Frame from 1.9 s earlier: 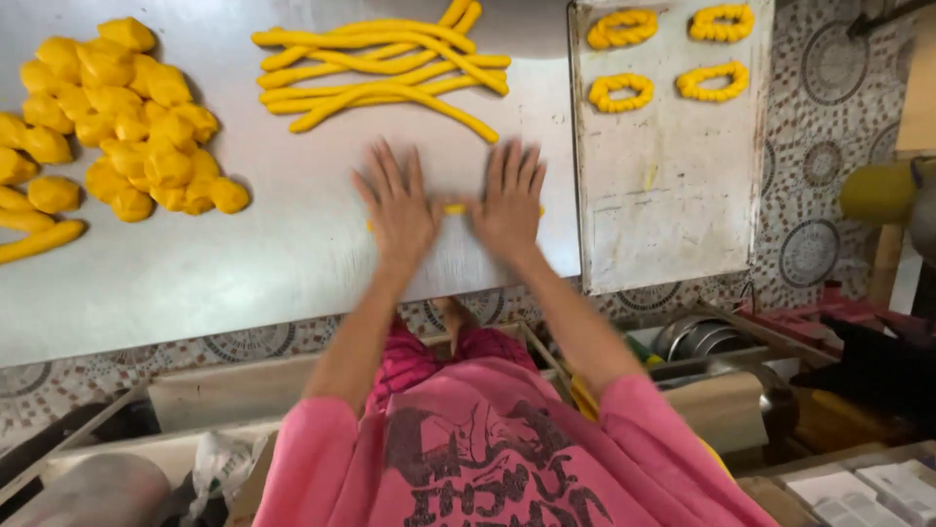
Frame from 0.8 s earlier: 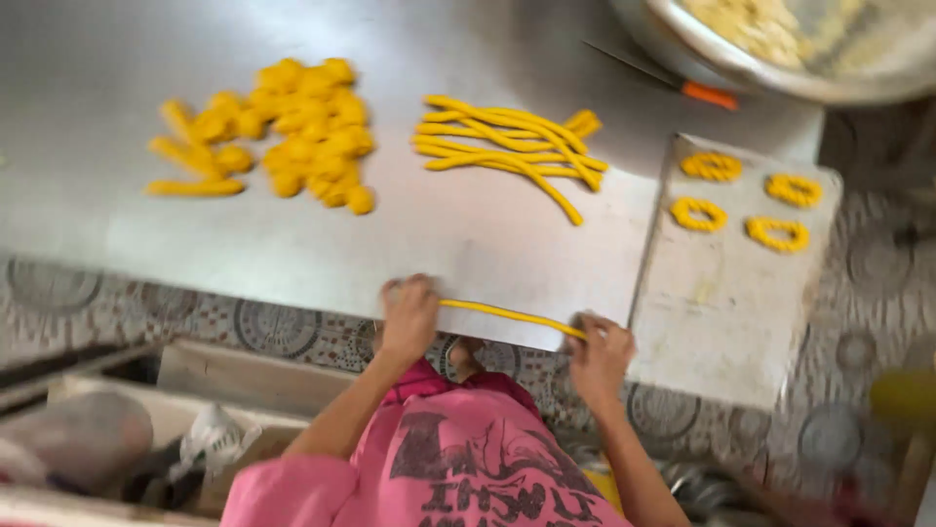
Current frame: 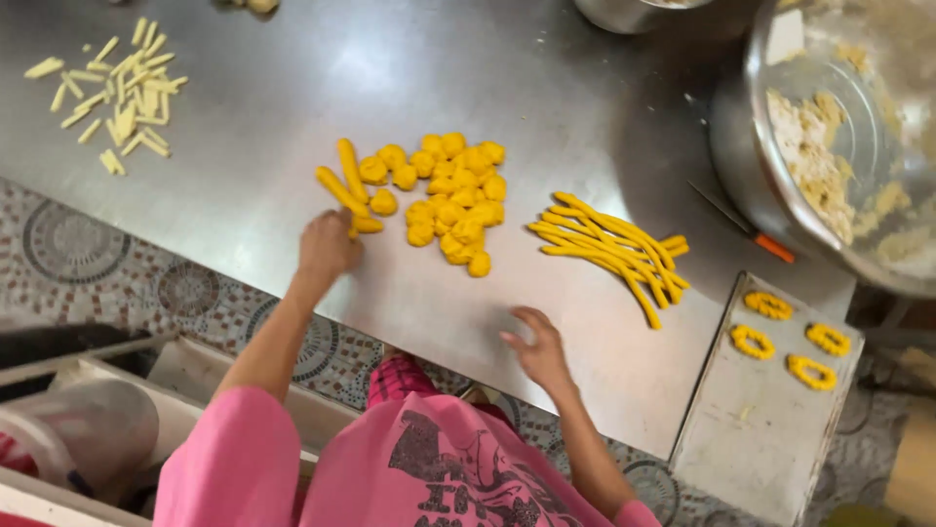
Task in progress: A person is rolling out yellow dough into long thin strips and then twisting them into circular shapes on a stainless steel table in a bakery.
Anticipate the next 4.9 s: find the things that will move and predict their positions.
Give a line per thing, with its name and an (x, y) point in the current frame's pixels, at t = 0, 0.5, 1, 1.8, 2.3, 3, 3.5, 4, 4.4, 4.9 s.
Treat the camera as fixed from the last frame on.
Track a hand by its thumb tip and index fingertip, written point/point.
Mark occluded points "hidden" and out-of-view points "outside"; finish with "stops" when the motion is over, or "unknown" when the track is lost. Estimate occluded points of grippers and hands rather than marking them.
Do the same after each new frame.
yellow dough piece: (355, 224) (623, 393) (589, 380) (585, 386) (589, 352) (581, 383) (584, 369) (543, 361) (504, 350) (541, 351)
left hand: (349, 242)/(348, 225) (600, 390)/(614, 380) (539, 352)/(545, 355) (573, 418)/(589, 384) (589, 328)/(574, 285) (528, 384)/(525, 342) (533, 356)/(527, 314) (460, 352)/(468, 343) (533, 396)/(550, 365) (544, 368)/(538, 325)
right hand: (503, 335)/(510, 311) (644, 402)/(642, 387) (624, 400)/(622, 395) (619, 406)/(617, 391) (602, 345)/(645, 323) (612, 432)/(641, 399) (626, 384)/(660, 361) (603, 413)/(613, 397) (535, 396)/(551, 369) (587, 387)/(626, 361)

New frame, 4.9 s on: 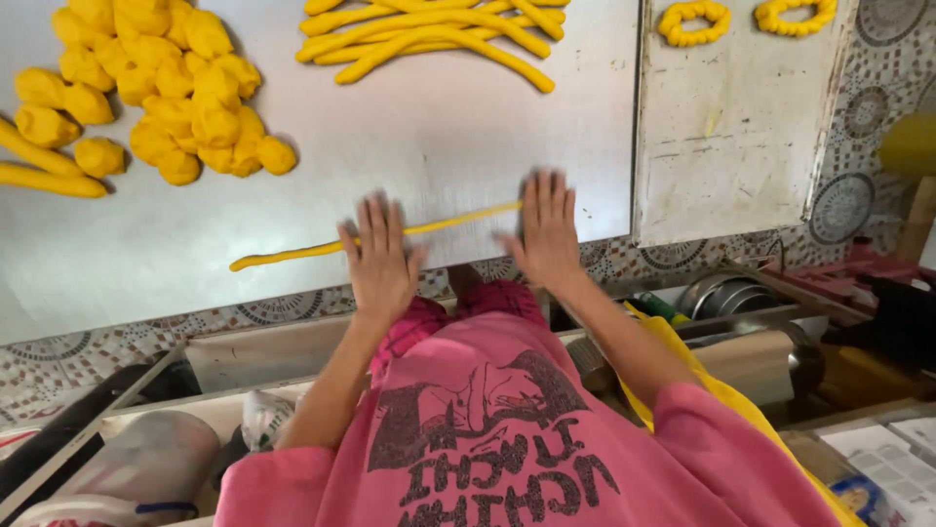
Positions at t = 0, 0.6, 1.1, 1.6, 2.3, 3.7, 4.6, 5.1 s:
yellow dough piece: (409, 231) (415, 248) (392, 255) (380, 258) (384, 238) (395, 249) (386, 230) (307, 275)
left hand: (428, 245)/(394, 201) (408, 292)/(384, 252) (358, 313)/(335, 270) (295, 322)/(260, 280) (392, 293)/(366, 250) (354, 285)/(331, 245) (419, 233)/(418, 229) (217, 334)/(198, 323)
right hand: (492, 233)/(525, 175) (465, 274)/(489, 215) (418, 297)/(439, 242) (331, 316)/(345, 260) (491, 219)/(522, 175) (484, 278)/(512, 230) (570, 231)/(578, 228) (661, 114)/(675, 77)

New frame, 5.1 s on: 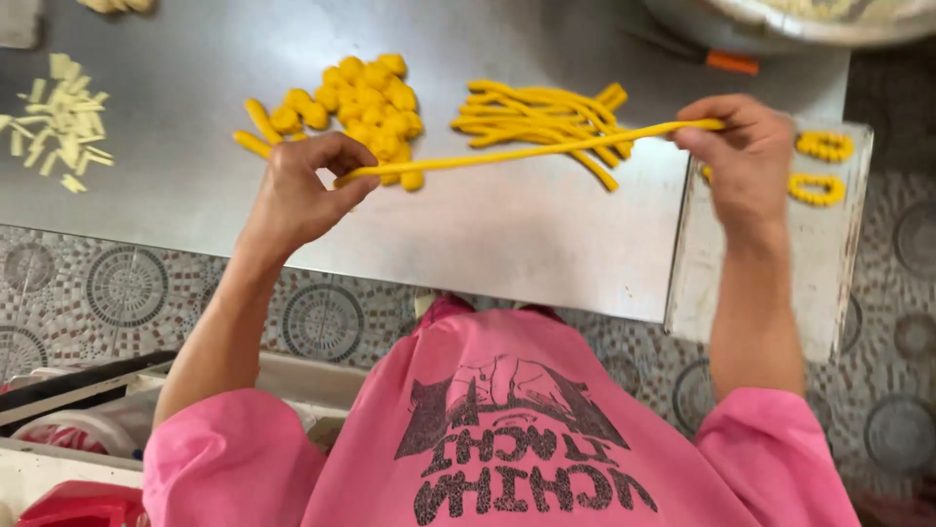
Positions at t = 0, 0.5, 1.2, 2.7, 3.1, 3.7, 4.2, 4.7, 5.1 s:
yellow dough piece: (439, 164) (413, 32) outside outside outside outside (512, 205) (488, 230) (484, 228)
left hand: (374, 179)/(370, 165) (280, 24)/outside outside unknown
right hand: (676, 135)/(685, 112) (758, 25)/outside (540, 94)/(539, 86) (479, 28)/(473, 18) (496, 38)/(495, 20) (601, 51)/outside (558, 222)/(558, 217) (546, 241)/(547, 238) (526, 243)/(550, 218)

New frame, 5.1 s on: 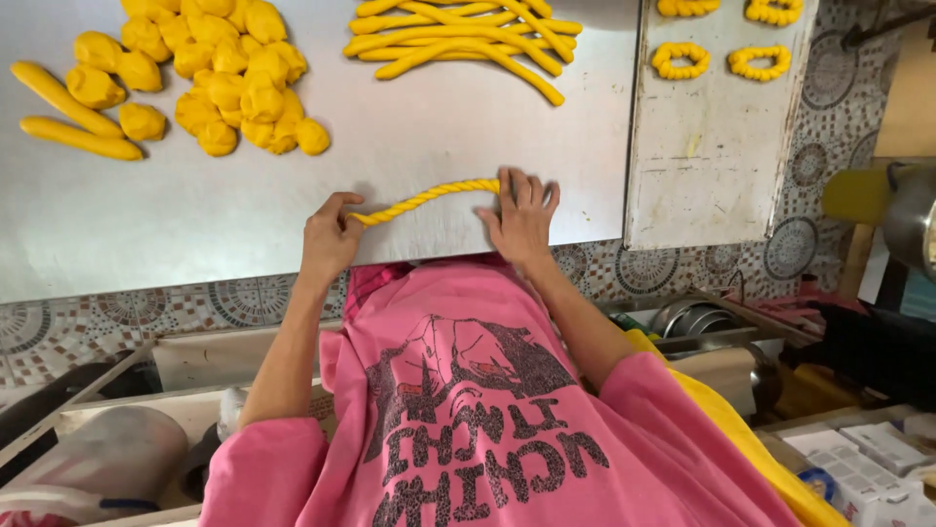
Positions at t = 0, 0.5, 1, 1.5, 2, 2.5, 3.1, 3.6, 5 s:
yellow dough piece: (429, 195) (432, 190) (434, 206) (412, 226) (412, 222) (409, 222) (398, 227) (416, 220) (682, 123)
left hand: (351, 221)/(361, 202) (366, 224)/(366, 202) (380, 247)/(385, 229) (379, 251)/(379, 233) (389, 257)/(387, 236) (382, 241)/(381, 233) (397, 230)/(385, 237) (376, 249)/(370, 242) (667, 117)/(659, 105)
right hand: (481, 203)/(503, 167) (486, 206)/(503, 164) (452, 241)/(452, 238) (389, 252)/(391, 252) (388, 242)/(390, 244) (429, 251)/(430, 237) (409, 221)/(403, 211) (451, 199)/(440, 183) (715, 119)/(723, 117)

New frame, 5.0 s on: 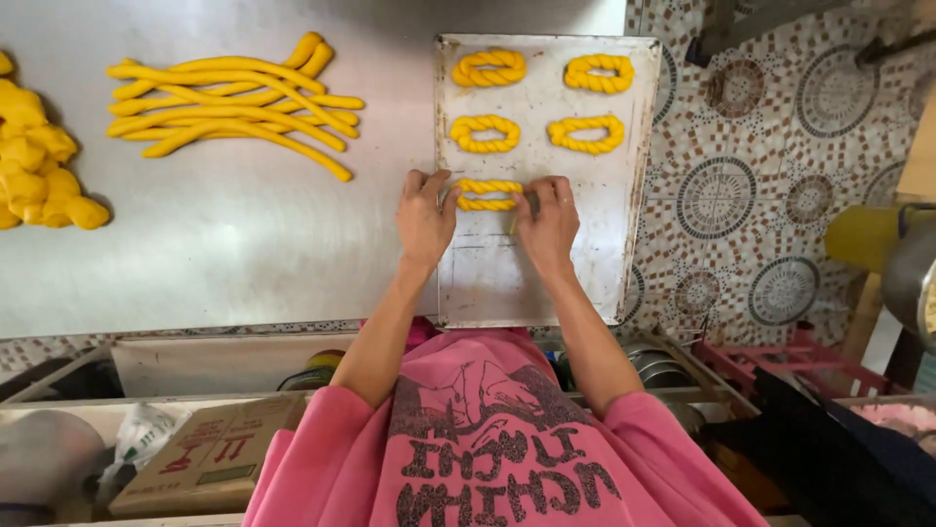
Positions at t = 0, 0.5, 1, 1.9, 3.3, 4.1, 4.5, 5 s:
yellow dough piece: (488, 195) (505, 183) (488, 190) stops
yellow dough roll: outside outside outside (262, 288) (288, 278) (284, 274) (271, 292) (275, 288)
left hand: (459, 191)/(448, 178) (192, 228)/(183, 216) outside (162, 289)/(151, 284) (195, 303)/(169, 261) (182, 279)/(143, 242) (180, 316)/(155, 283) (161, 300)/(148, 294)
right hand: (514, 194)/(524, 193) (513, 194)/(519, 187) (133, 288)/(138, 275) (319, 297)/(302, 291) (330, 316)/(353, 263) (341, 272)/(371, 223) (333, 304)/(356, 257) (378, 280)/(379, 271)

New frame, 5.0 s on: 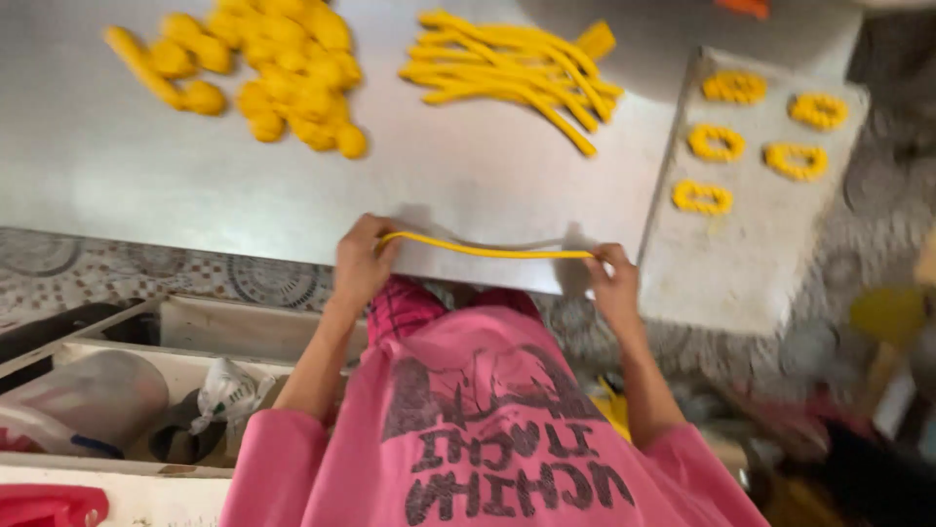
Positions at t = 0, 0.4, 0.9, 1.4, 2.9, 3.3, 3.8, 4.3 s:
yellow dough roll: (490, 252) (516, 127) stops
yellow dough roll: (142, 67) (146, 57) (100, 59) (498, 265) (425, 264) (449, 314) (447, 237) (452, 250)
left hand: (406, 241)/(401, 232) (183, 73)/(159, 81) (110, 63)/(90, 48) (422, 249)/(426, 232) (399, 247)/(401, 239) (441, 330)/(448, 321) (412, 250)/(409, 215) (399, 246)/(372, 208)
right hand: (585, 261)/(593, 253) (593, 193)/(618, 166) (313, 167)/(323, 116) (569, 289)/(564, 275) (447, 316)/(471, 279) (459, 314)/(456, 310) (478, 270)/(505, 234) (511, 267)/(549, 228)

